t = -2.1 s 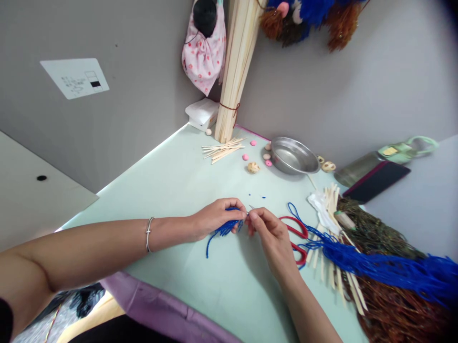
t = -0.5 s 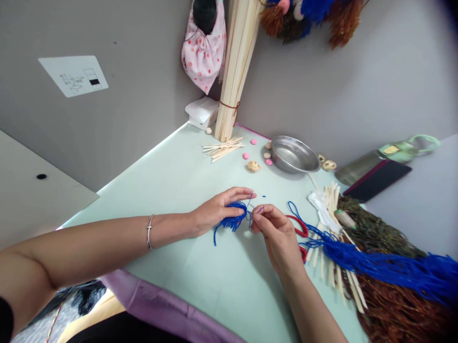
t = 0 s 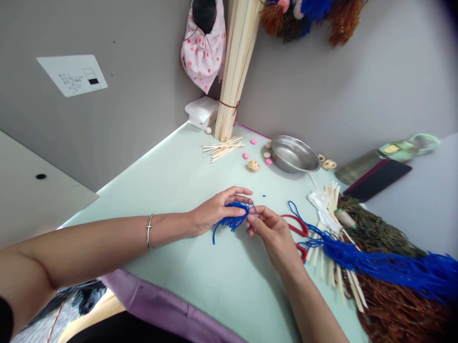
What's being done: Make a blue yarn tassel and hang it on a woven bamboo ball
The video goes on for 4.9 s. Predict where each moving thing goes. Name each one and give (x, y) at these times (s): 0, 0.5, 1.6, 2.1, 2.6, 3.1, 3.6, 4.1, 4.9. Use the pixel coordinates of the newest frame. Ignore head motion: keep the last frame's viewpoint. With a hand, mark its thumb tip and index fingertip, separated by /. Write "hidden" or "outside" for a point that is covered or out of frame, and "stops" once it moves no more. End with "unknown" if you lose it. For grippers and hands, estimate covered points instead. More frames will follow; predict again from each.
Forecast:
small blue yarn tassel: (235, 216) (236, 225) (234, 223) (232, 225) (232, 228) (231, 225) (231, 223) (232, 223) (232, 218)
left hand: (249, 214)/(253, 195) (252, 228)/(253, 207) (247, 209)/(247, 203) (249, 216)/(252, 209) (248, 218)/(246, 220) (246, 216)/(244, 215) (250, 207)/(245, 209) (250, 215)/(246, 214) (249, 204)/(247, 205)
right hand: (248, 215)/(248, 215) (258, 209)/(258, 207) (244, 216)/(247, 222) (250, 214)/(250, 215) (250, 212)/(253, 232) (246, 215)/(248, 216) (245, 216)/(248, 220) stops

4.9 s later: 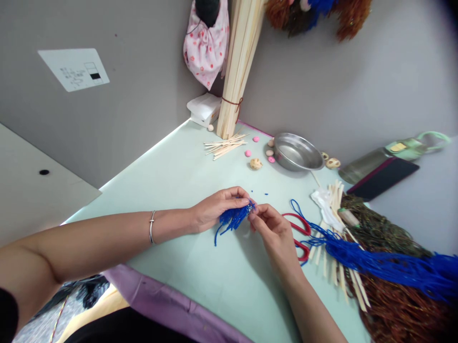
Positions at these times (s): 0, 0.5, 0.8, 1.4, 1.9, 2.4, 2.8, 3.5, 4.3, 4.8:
small blue yarn tassel: (235, 215) (233, 216) (233, 217) (233, 220) (234, 224) stops
left hand: (252, 201)/(250, 203) (252, 206)/(246, 207) (254, 206)/(246, 207) (254, 208)/(248, 212) (252, 214)/(248, 216) (254, 209)/(247, 212) (256, 211)/(249, 215) (254, 214)/(249, 219) (253, 217)/(249, 220) (248, 216)/(246, 218)
right hand: (250, 213)/(252, 219) (260, 210)/(262, 213) (286, 201)/(282, 208) (255, 210)/(254, 212) (251, 215)/(252, 217) (250, 216)/(251, 218) (253, 212)/(252, 217) (253, 213)/(255, 213) (253, 214)/(256, 213) (250, 215)/(253, 213)

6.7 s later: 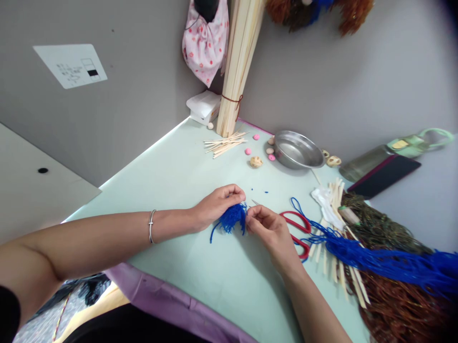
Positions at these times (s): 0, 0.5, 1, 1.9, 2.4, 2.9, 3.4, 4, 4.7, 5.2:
small blue yarn tassel: (233, 216) (233, 235) (235, 219) (234, 216) (233, 211) (232, 211) stops
left hand: (248, 196)/(244, 202) (257, 238)/(256, 230) (252, 198)/(252, 209) (252, 207)/(246, 206) (255, 211)/(248, 211) (253, 209)/(248, 207) (254, 202)/(247, 202) (255, 208)/(251, 210) (249, 211)/(247, 210) (258, 208)/(249, 208)
right hand: (244, 216)/(248, 220) (264, 206)/(265, 211) (247, 213)/(248, 220) (251, 212)/(250, 219) (262, 204)/(256, 215) (258, 207)/(258, 211) (260, 206)/(262, 211) (255, 208)/(253, 218) (248, 214)/(249, 216) (249, 214)/(250, 216)

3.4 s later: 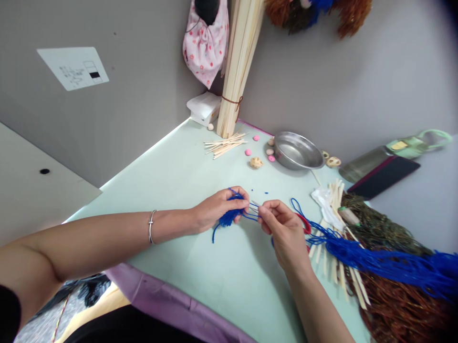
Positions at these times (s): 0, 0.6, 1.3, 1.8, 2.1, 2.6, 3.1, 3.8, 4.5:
left hand: (254, 202)/(247, 203) (255, 209)/(251, 211) (249, 211)/(247, 210) (258, 209)/(249, 208) (255, 202)/(248, 202) (255, 202)/(251, 203) (256, 213)/(250, 210) (256, 206)/(247, 211) (253, 204)/(249, 209)
right hand: (260, 206)/(262, 211) (255, 209)/(253, 219) (249, 215)/(249, 217) (249, 215)/(250, 217) (248, 214)/(249, 216) (247, 219)/(247, 223) (253, 211)/(254, 213) (251, 211)/(252, 216) (251, 213)/(252, 217)

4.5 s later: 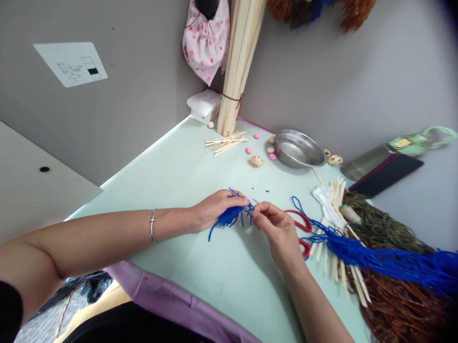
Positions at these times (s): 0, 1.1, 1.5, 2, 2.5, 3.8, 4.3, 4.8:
left hand: (253, 202)/(250, 207) (258, 206)/(250, 208) (260, 218)/(252, 213) (258, 213)/(250, 211) (257, 217)/(249, 213) (261, 202)/(248, 205) (260, 206)/(246, 210) (264, 214)/(248, 214)
right hand: (251, 211)/(253, 215) (252, 209)/(252, 214) (265, 203)/(263, 209) (268, 199)/(259, 203) (269, 199)/(264, 201) (251, 218)/(253, 224) (277, 204)/(271, 202) (250, 216)/(252, 209)

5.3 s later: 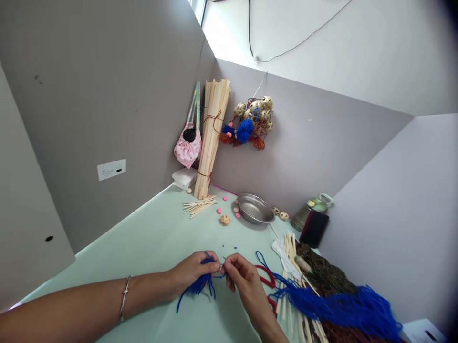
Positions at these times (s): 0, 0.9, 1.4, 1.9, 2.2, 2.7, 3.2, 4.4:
left hand: (223, 264)/(217, 269) (222, 260)/(216, 268) (221, 267)/(217, 265) (221, 268)/(217, 267) (220, 258)/(216, 258) (221, 259)/(216, 258) (221, 262)/(216, 262) (220, 269)/(217, 267)

